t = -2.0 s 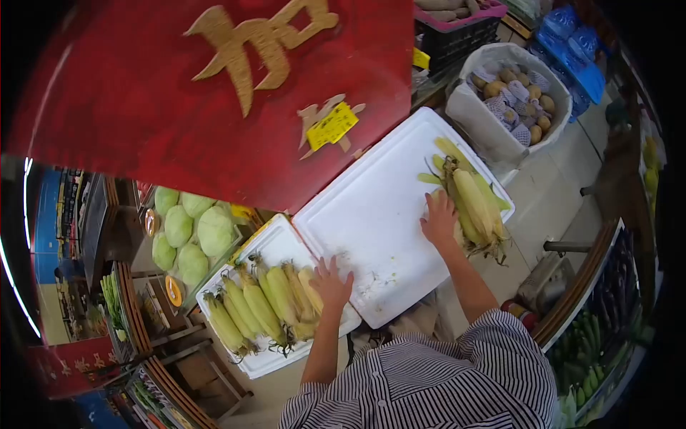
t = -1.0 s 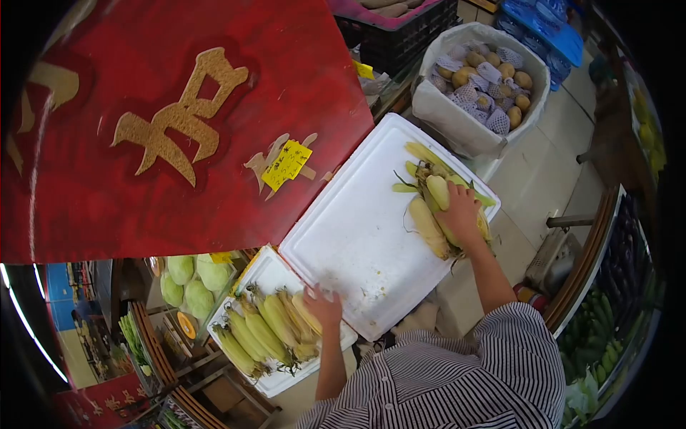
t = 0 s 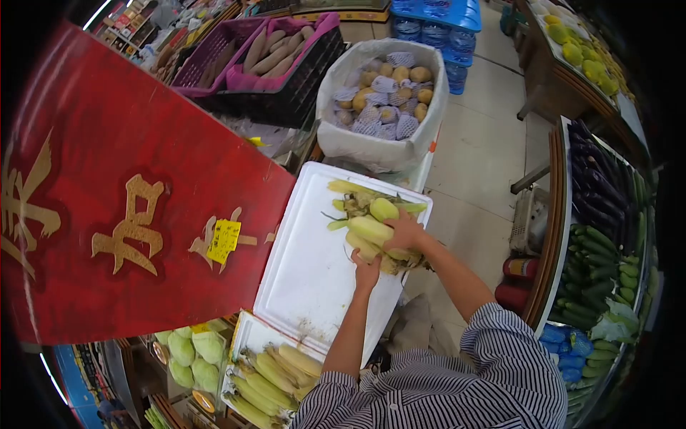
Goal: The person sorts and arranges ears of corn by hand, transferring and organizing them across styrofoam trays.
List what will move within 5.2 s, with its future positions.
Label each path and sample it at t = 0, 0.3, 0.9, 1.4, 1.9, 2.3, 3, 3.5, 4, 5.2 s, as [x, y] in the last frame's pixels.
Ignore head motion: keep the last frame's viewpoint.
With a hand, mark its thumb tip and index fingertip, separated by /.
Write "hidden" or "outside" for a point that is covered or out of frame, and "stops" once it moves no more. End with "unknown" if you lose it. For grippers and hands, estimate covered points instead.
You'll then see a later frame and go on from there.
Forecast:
pale yellow ear of corn: [366, 249] [367, 250] [346, 285] [250, 403] [251, 412] [251, 408] [248, 400] [249, 400] [251, 400] [254, 396]
large green ear of corn: [386, 211] [385, 212] [432, 254] [306, 343] [252, 371] [253, 373] [252, 367] [250, 367] [270, 377] [270, 377]
cream-green ear of corn: [372, 231] [369, 232] [412, 261] [302, 358] [252, 381] [255, 386] [256, 382] [252, 384] [262, 389] [262, 389]
left hand: [379, 255]/[357, 249] [376, 249]/[355, 250] [337, 292]/[349, 285] [253, 414]/[254, 410] [250, 419]/[252, 421] [247, 419]/[249, 420] [244, 413]/[241, 416] [250, 415]/[241, 418] [251, 417]/[242, 420] [335, 336]/[313, 330]
right hand: [386, 250]/[385, 223] [386, 251]/[388, 225] [438, 273]/[421, 266] [290, 378]/[288, 372] [245, 411]/[247, 401] [251, 419]/[248, 404] [251, 415]/[249, 398] [246, 414]/[234, 400] [263, 342]/[258, 330] [372, 263]/[364, 240]

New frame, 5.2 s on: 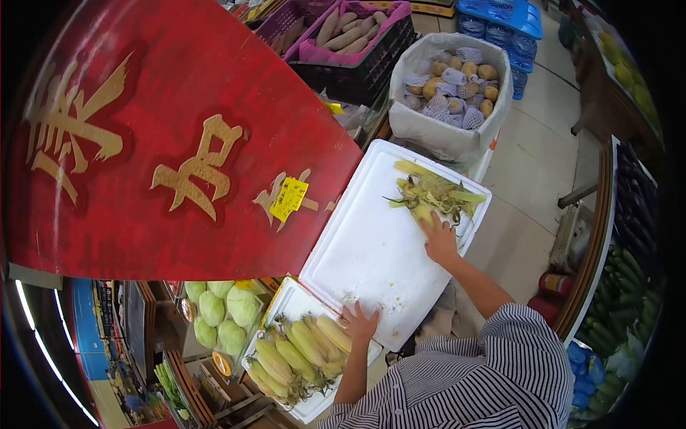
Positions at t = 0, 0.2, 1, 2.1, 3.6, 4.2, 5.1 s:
green ear of corn with dark stalk: [424, 218] [427, 216] [385, 294] [262, 365] [270, 374] stops
left hand: [378, 314]/[356, 304] [372, 314]/[354, 304] [376, 324]/[361, 314] [276, 370]/[270, 373] [360, 359]/[343, 350] [362, 354]/[347, 348] [323, 399]/[319, 395]
right hand: [428, 245]/[424, 220] [434, 241]/[430, 212] [392, 317]/[395, 283] [326, 382]/[328, 371] [413, 211]/[413, 189] [424, 212]/[419, 200] [339, 352]/[329, 336]

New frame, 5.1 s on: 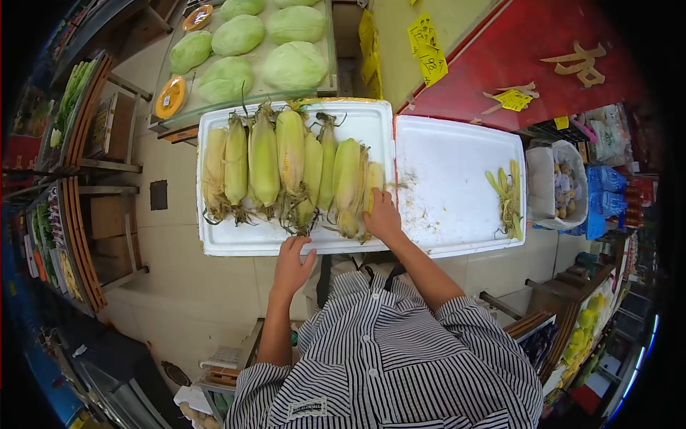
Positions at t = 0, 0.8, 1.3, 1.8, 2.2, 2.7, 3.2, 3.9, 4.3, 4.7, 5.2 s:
small yellow ear of corn: [374, 186] [488, 213] [512, 183] [510, 191] stops
light green ear of corn: [346, 174] [346, 165] [412, 210] [461, 209] [483, 184] [484, 194] stops
ear of corn with dry tan husk: [361, 182] [361, 182] [361, 182] [361, 182] [370, 178] [364, 179] [359, 182] [360, 181] [359, 181] [359, 184] [452, 192]
left hand: [313, 252]/[308, 242] [361, 192]/[335, 163] [433, 222]/[417, 205] [480, 228]/[471, 207] [386, 200]/[359, 178] [368, 211]/[351, 195] [365, 214]/[347, 195] [366, 213]/[349, 194] [366, 214]/[349, 195] [369, 214]/[355, 196] [454, 236]/[447, 214]
right hand: [366, 214]/[375, 190] [493, 220]/[497, 211] [510, 199]/[519, 190] [478, 211]/[465, 206] [486, 193]/[495, 188] [495, 169]/[511, 157] [574, 386]/[585, 389] [588, 379]/[597, 379] [601, 369]/[607, 367] [542, 234]/[543, 230] [451, 213]/[451, 195]

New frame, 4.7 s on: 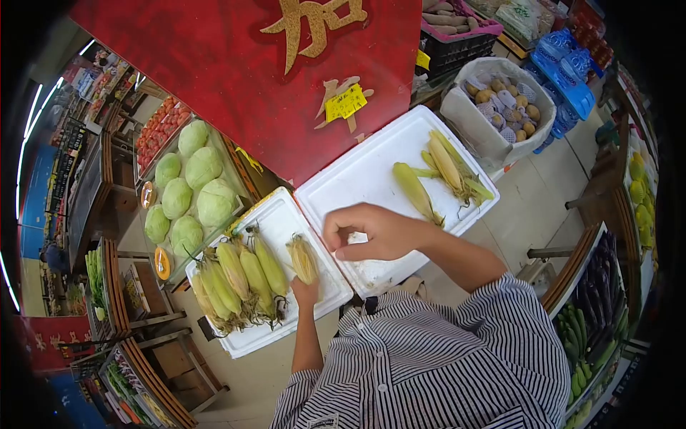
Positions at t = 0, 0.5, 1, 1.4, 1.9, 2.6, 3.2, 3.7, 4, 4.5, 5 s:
green ear of corn with dark stalk: [222, 287] [222, 287] [222, 287] [222, 287] [222, 287] [220, 287] [224, 279] [225, 282] [229, 299] [326, 240] [373, 206]
ear of corn with dry tan husk: [303, 261] [361, 225] [385, 187] [394, 193] stops
green ear of corn with dark stalk: [270, 266] [270, 266] [270, 266] [270, 266] [270, 266] [271, 260] [278, 264] [328, 273] [376, 219] [395, 185] [402, 182]
left hand: [319, 280]/[304, 272] [364, 269]/[352, 254] [322, 304]/[315, 301] [275, 314]/[272, 312] [239, 316]/[219, 312] [244, 323]/[225, 313] [242, 299]/[227, 289] [229, 296]/[220, 289] [225, 321]/[223, 305] [327, 256]/[318, 246] [392, 227]/[373, 218]
right hand: [338, 258]/[343, 251] [358, 248]/[360, 229] [393, 208]/[400, 185] [374, 227]/[375, 206] [284, 293]/[283, 269] [275, 291]/[282, 271] [274, 287]/[287, 272] [336, 285]/[332, 279] [378, 239]/[377, 226] [407, 205]/[415, 185] [411, 206]/[424, 181]

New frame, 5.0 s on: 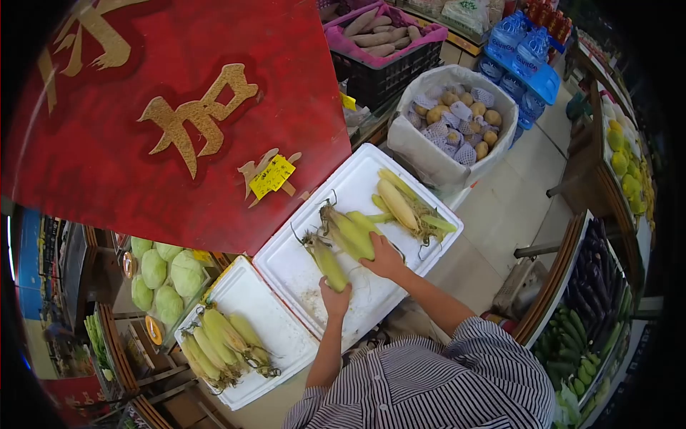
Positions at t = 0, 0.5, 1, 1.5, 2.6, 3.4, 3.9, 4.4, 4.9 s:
large green ear of corn: [224, 331] [224, 331] [224, 331] [224, 331] [224, 327] [230, 331] [306, 297] [333, 278] [325, 289]
green ear of corn with thin stalk: [199, 356] [199, 356] [199, 356] [199, 356] [203, 351] [202, 350] [202, 360] [235, 347] [297, 292]
left hand: [348, 284]/[329, 277] [328, 300]/[318, 291] [228, 368]/[223, 364] [214, 378]/[203, 377] [227, 371]/[218, 367] [216, 366]/[201, 369] [206, 375]/[210, 372] [242, 362]/[247, 356] [312, 310]/[308, 315]
right hand: [362, 263]/[373, 233] [361, 260]/[373, 243] [249, 345]/[253, 335] [235, 358]/[233, 334] [230, 348]/[234, 328] [228, 348]/[234, 331] [307, 313]/[305, 302] [337, 300]/[345, 278] [336, 313]/[339, 289]

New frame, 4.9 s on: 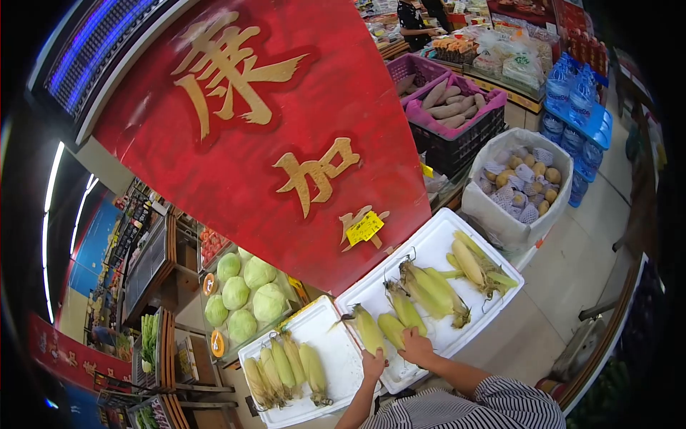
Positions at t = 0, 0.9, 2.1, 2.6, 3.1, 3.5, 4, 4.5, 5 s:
cream-green ear of corn: [271, 371] [271, 371] [271, 371] [266, 364] [269, 367] [295, 362] [385, 330] [400, 324] [397, 323]
green ear of corn with brown silk: [313, 370] [313, 370] [318, 364] [393, 334] [416, 308] [418, 309] [426, 317] stops
slender green ear of corn: [283, 364] [283, 364] [283, 364] [283, 364] [281, 358] [272, 365] [370, 340] [382, 330] [380, 329]
left hand: [379, 347]/[374, 352] [387, 364]/[375, 355] [276, 390]/[267, 382] [286, 375]/[263, 370] [297, 374]/[272, 367] [280, 376]/[280, 368] [377, 359]/[383, 349] [391, 339]/[382, 337] [376, 361]/[371, 354]
right hand: [399, 352]/[407, 332] [396, 353]/[407, 337] [308, 373]/[313, 346] [377, 351]/[395, 325] [413, 329]/[421, 300] [418, 332]/[425, 312] [382, 344]/[381, 333] [400, 338]/[412, 316] [399, 346]/[408, 324]

